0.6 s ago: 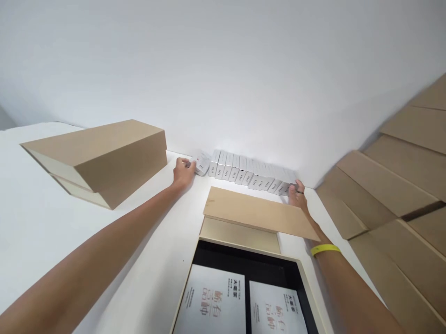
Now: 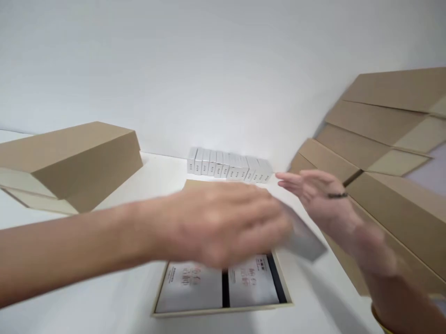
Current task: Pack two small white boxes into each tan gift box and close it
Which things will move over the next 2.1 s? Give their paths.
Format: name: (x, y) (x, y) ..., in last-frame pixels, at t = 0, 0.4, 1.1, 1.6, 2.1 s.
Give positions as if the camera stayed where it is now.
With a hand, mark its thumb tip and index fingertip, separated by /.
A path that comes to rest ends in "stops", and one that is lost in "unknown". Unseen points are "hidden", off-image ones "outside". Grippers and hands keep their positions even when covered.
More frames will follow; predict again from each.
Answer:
small white box: (298, 232) (242, 307) (256, 276) (243, 280) (247, 283)
left hand: (257, 223)/(266, 227) (278, 271)/(264, 280) outside/(223, 271) (193, 333)/(216, 274) unknown
right hand: (350, 231)/(301, 177) (268, 283)/(265, 258) (257, 276)/(252, 241) outside/(222, 270) (248, 332)/(235, 287)

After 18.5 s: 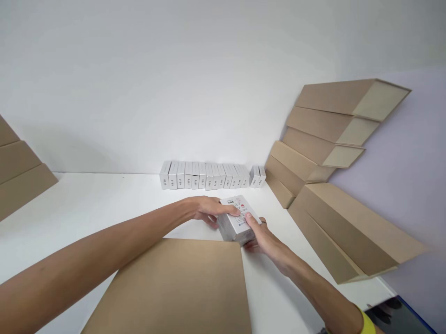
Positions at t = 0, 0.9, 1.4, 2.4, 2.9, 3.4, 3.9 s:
stack of small white boxes: (237, 219) (241, 218) (236, 218) (244, 221) (246, 221) (264, 222) (269, 219)
left hand: (240, 218)/(234, 217) (239, 233)/(239, 191) (229, 236)/(230, 204) (234, 235)/(241, 199) (239, 237)/(242, 199) (249, 221)/(248, 188) (265, 222)/(262, 198)
right hand: (245, 213)/(249, 221) (247, 243)/(258, 217) (244, 239)/(256, 206) (260, 219)/(257, 199) (254, 250)/(262, 203) (268, 240)/(277, 208) (275, 229)/(284, 210)

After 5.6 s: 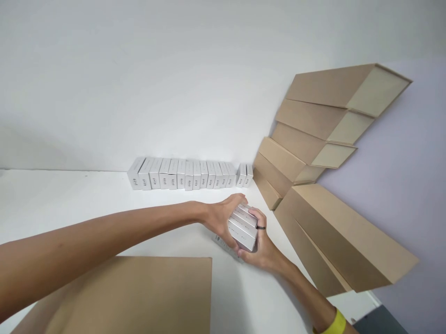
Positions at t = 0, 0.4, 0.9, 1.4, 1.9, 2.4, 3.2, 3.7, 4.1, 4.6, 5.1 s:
stack of small white boxes: (242, 228) (243, 226) (259, 202) (257, 199) (258, 200) (257, 199) (258, 200) (259, 197) (257, 189) stops
pair of small white boxes: (244, 174) (244, 174) (244, 174) (244, 174) (242, 170) (241, 170) (234, 169) (231, 167) (231, 167) hidden hidden
left hand: (233, 252)/(246, 205) (240, 247)/(247, 208) (163, 174)/(160, 171) (223, 201)/(235, 186) (246, 186)/(250, 181) (250, 184)/(252, 178) (250, 184)/(252, 179) (234, 190)/(246, 178) (232, 187)/(245, 176) stops
right hand: (239, 249)/(251, 210) (238, 241)/(251, 211) (249, 204)/(271, 198) (249, 203)/(270, 196) (249, 206)/(270, 199) (249, 206)/(270, 199) (250, 204)/(272, 199) (250, 202)/(271, 196) (249, 193)/(268, 190) (246, 188)/(266, 189) (247, 188)/(266, 188)

